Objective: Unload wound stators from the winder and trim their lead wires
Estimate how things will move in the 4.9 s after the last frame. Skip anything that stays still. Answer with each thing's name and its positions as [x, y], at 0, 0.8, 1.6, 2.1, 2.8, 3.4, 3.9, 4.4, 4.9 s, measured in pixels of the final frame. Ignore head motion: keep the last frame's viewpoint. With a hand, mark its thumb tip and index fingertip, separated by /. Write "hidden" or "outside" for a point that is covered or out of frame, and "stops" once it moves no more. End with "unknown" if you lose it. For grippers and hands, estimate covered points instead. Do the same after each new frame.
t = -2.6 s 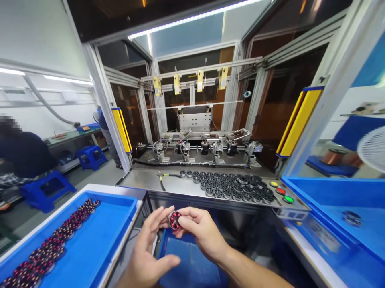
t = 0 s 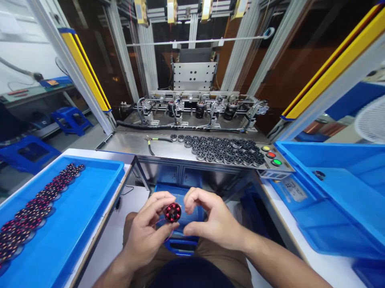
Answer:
red-wound stator: [173, 212] [173, 217] [167, 217] [165, 216] [168, 220] [168, 224] [173, 231] [172, 226] [172, 219]
left hand: [175, 219]/[175, 200] [177, 222]/[173, 205] [172, 222]/[166, 201] [172, 221]/[166, 203] [171, 227]/[171, 208] [171, 228]/[169, 208] [177, 244]/[182, 219] [183, 233]/[170, 212] [178, 236]/[179, 209]
right hand: [182, 231]/[191, 212] [180, 222]/[185, 218] [178, 209]/[180, 204] [176, 222]/[178, 218] [187, 215]/[183, 219] [185, 231]/[182, 237] [180, 264]/[171, 250] [189, 228]/[183, 228] [186, 215]/[182, 222]

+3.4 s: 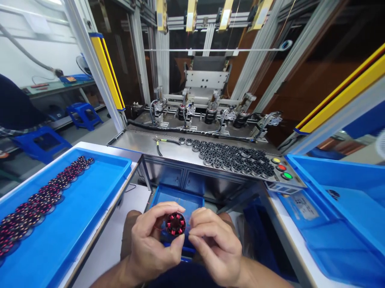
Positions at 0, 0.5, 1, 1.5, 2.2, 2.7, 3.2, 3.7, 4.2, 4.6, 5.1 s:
red-wound stator: [176, 224] [183, 230] [181, 226] [180, 220] [182, 220] [182, 217] [183, 221] [184, 219] [184, 220] [185, 222] [185, 216]
left hand: [177, 228]/[178, 208] [186, 244]/[190, 221] [190, 234]/[180, 212] [186, 237]/[187, 210] [165, 233]/[167, 203] [182, 235]/[180, 211] [189, 236]/[181, 208] [180, 230]/[181, 216] [181, 222]/[191, 218] [182, 227]/[189, 217] [175, 241]/[172, 198]
right hand: [193, 233]/[190, 237] [189, 262]/[181, 248] [197, 230]/[194, 228] [194, 217]/[191, 223] [194, 213]/[192, 224] [196, 211]/[195, 226] [189, 209]/[191, 221] [190, 208]/[192, 221] [197, 228]/[193, 220] [193, 229]/[189, 214] [197, 208]/[193, 217]

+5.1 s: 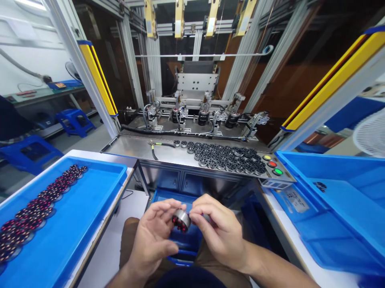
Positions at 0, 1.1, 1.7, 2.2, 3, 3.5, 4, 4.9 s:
red-wound stator: [181, 220] [177, 211] [184, 216] [188, 212] [183, 208] [188, 215] [185, 217] [180, 216]
left hand: [172, 247]/[168, 202] [179, 213]/[186, 201] [181, 213]/[196, 212] [182, 224]/[181, 205] [181, 222]/[175, 213] [184, 223]/[181, 212] [182, 224]/[178, 203] [183, 226]/[181, 206]
right hand: [193, 211]/[189, 220] [196, 202]/[192, 213] [199, 204]/[196, 216] [199, 198]/[198, 211] [201, 204]/[183, 214] [195, 217]/[186, 217] [194, 235]/[194, 224] [191, 227]/[196, 220]

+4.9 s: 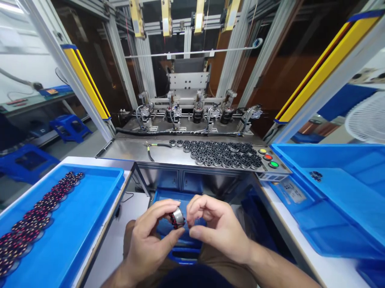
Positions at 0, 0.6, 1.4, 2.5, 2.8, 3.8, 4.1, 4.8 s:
red-wound stator: [176, 218] [162, 223] [127, 218] [147, 218] [148, 217] [150, 222] [150, 226] [151, 223]
green and black wire cutters: [152, 148] [152, 148] [151, 148] [171, 239] [174, 238] [169, 238] [169, 235] [184, 221]
left hand: [180, 227]/[176, 208] [166, 234]/[167, 223] [127, 222]/[123, 208] [149, 225]/[144, 207] [148, 223]/[144, 206] [145, 227]/[146, 218] [147, 232]/[148, 224] [153, 231]/[146, 216]
right hand: [185, 228]/[191, 221] [173, 216]/[184, 228] [151, 154]/[152, 149] [172, 250]/[158, 220] [177, 243]/[163, 219] [177, 245]/[159, 219] [177, 242]/[159, 214] [189, 235]/[174, 212]

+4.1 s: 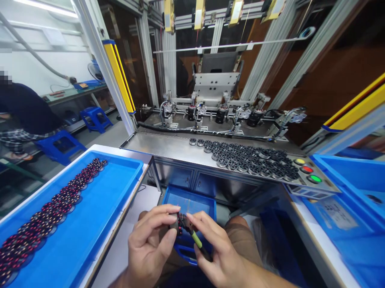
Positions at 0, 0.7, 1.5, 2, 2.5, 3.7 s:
red-wound stator: [177, 223] [176, 220] [175, 220] [175, 220] [172, 216] [106, 225]
green and black wire cutters: [194, 236] [208, 224] [204, 246] [203, 244] [215, 229] hidden
left hand: [173, 228]/[176, 220] [176, 227]/[173, 211] [171, 228]/[167, 214] [173, 227]/[171, 213] [171, 223]/[171, 214] [109, 224]/[106, 205]
right hand: [200, 244]/[186, 213] [212, 239]/[196, 212] [216, 279]/[196, 228] [212, 268]/[198, 268] [213, 251]/[201, 214] unknown

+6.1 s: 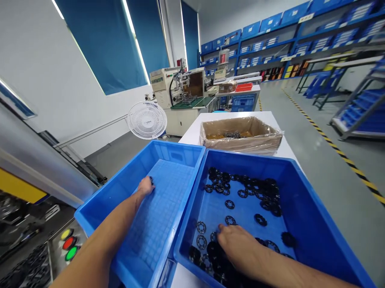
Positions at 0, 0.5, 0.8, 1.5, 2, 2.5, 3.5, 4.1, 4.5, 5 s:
bare steel stator core: [151, 183] [109, 268] outside outside outside outside outside outside outside outside
black plastic stator end cap: hidden [209, 224] [150, 257] hidden outside outside outside hidden hidden hidden
black plastic stator end cap: hidden hidden hidden hidden hidden hidden hidden [227, 237] [164, 287] outside
left hand: [158, 183]/[155, 179] [92, 264]/[125, 229] outside unknown
right hand: [233, 247]/[222, 244] [216, 230]/[210, 233] [154, 270]/[152, 264] unknown

